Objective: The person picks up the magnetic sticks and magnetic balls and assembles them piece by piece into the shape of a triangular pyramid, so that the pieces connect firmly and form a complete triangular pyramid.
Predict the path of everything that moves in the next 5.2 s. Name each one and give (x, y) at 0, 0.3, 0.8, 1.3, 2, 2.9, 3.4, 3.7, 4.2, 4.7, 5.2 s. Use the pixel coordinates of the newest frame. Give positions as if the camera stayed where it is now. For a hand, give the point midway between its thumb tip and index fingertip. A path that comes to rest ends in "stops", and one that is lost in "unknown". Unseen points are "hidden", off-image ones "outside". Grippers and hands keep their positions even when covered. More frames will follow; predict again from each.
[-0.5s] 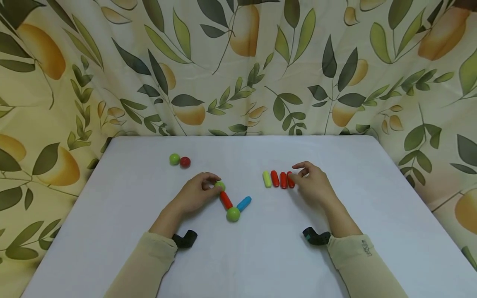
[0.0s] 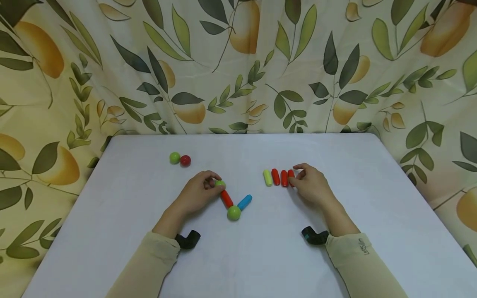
green magnetic ball: (220, 185) (221, 185) (220, 185) (222, 186) (227, 190) (231, 194) (230, 191) (227, 189) (222, 183) stops
green magnetic ball: (234, 213) (234, 213) (234, 213) (233, 216) (232, 221) (233, 226) (232, 224) (231, 220) (232, 212) stops
red magnetic stick: (227, 199) (227, 199) (227, 199) (227, 201) (229, 205) (233, 209) (231, 207) (229, 205) (227, 197) stops
blue magnetic stick: (244, 202) (244, 202) (244, 202) (245, 206) (247, 213) (248, 221) (247, 218) (246, 214) (244, 203) stops
red magnetic stick: (291, 178) (294, 177) (294, 171) (279, 173) (254, 189) (245, 198) (244, 197) (242, 194) (236, 186) stops
left hand: (231, 184) (231, 184) (231, 184) (233, 185) (237, 188) (242, 192) (241, 190) (239, 187) (232, 181) stops
right hand: (300, 174) (303, 175) (302, 171) (288, 173) (262, 191) (253, 200) (253, 199) (254, 196) (255, 193) stops

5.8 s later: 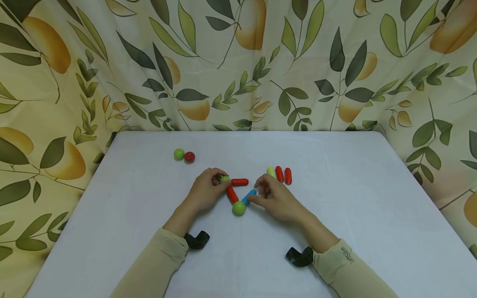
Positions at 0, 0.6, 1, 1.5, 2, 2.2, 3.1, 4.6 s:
green magnetic ball: (225, 180) (225, 184) (225, 194) stops
green magnetic ball: (238, 209) (250, 202) (255, 197) (256, 197) (257, 197) (257, 197) (257, 198) (253, 203)
red magnetic stick: (232, 195) (238, 195) (239, 196) (241, 197) (241, 197) (241, 197) (241, 197) (237, 205)
blue magnetic stick: (250, 197) (253, 189) (250, 185) (250, 185) (250, 185) (250, 185) (250, 185) (244, 189)
red magnetic ball: (189, 157) (189, 157) (189, 157) (189, 157) (191, 157) (192, 160) (200, 165) (231, 178)
left hand: (238, 179) (238, 183) (237, 184) (201, 157) (200, 159) (201, 161) (210, 164) (241, 176)
right hand: (260, 193) (260, 204) (262, 198) (261, 197) (263, 197) (263, 197) (262, 198) (257, 203)

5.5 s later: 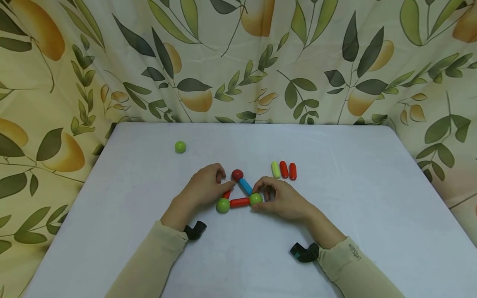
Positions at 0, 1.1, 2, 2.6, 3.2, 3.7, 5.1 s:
green magnetic ball: (223, 205) (225, 200) (228, 194) (230, 190) (234, 190) stops
green magnetic ball: (256, 199) (257, 200) (259, 197) (262, 193) (266, 193) stops
red magnetic stick: (239, 203) (240, 199) (243, 196) (246, 192) (250, 192) stops
blue magnetic stick: (245, 186) (248, 187) (251, 184) (254, 179) stops
red magnetic stick: (227, 193) (235, 183) (237, 181) (239, 178) stops
red magnetic stick: (293, 171) (293, 171) (293, 171) (293, 171) (293, 171) (294, 171) (282, 165)
red magnetic ball: (237, 175) (242, 174) (245, 171) (247, 167) stops
left hand: (238, 182) (243, 187) stops
right hand: (261, 200) (259, 193) (261, 191) (272, 178) (300, 165) (301, 168) (288, 165)

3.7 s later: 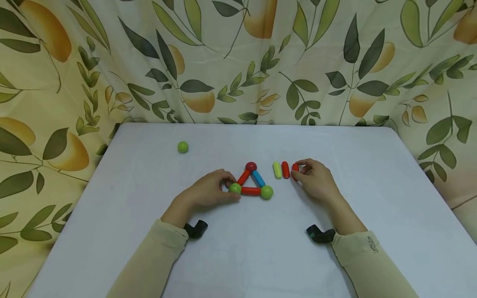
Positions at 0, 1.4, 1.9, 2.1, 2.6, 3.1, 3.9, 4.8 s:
red magnetic stick: (295, 171) (283, 165) (269, 166) (263, 165) (254, 166) stops
right hand: (302, 168) (290, 165) (277, 166) (272, 164) (262, 165) (262, 164) (294, 164) (296, 169)

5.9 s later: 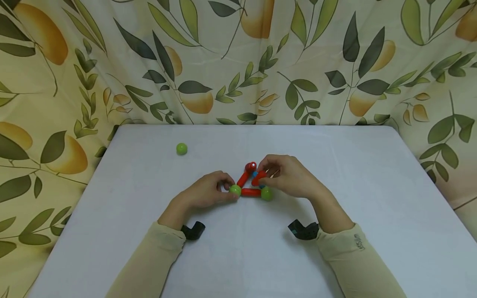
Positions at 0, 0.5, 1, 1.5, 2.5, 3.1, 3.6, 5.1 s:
red magnetic stick: (259, 178) (247, 183) (244, 182) stops
right hand: (268, 178) (257, 183) (254, 183) (251, 181) (254, 176) (254, 175) (254, 173) (281, 168)

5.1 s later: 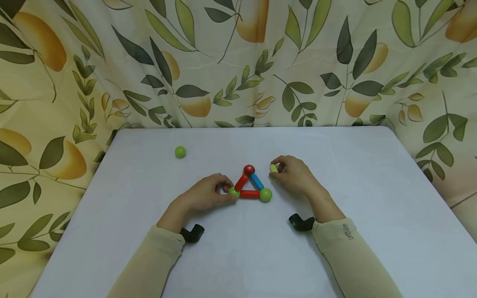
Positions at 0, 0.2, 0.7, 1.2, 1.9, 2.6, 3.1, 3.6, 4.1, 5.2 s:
blue magnetic stick: (257, 181) (257, 181) (257, 181) (257, 181) (257, 181) (257, 181) (257, 181) (257, 181) (251, 177) (248, 169)
yellow-green magnetic stick: (274, 170) (274, 169) (269, 168) (262, 176) (258, 180) (258, 181) (258, 182) (258, 181) (258, 182) (254, 175)
right hand: (279, 169) (280, 168) (275, 169) (268, 177) (265, 181) (265, 183) (267, 186) (267, 187) (271, 192) (269, 186)

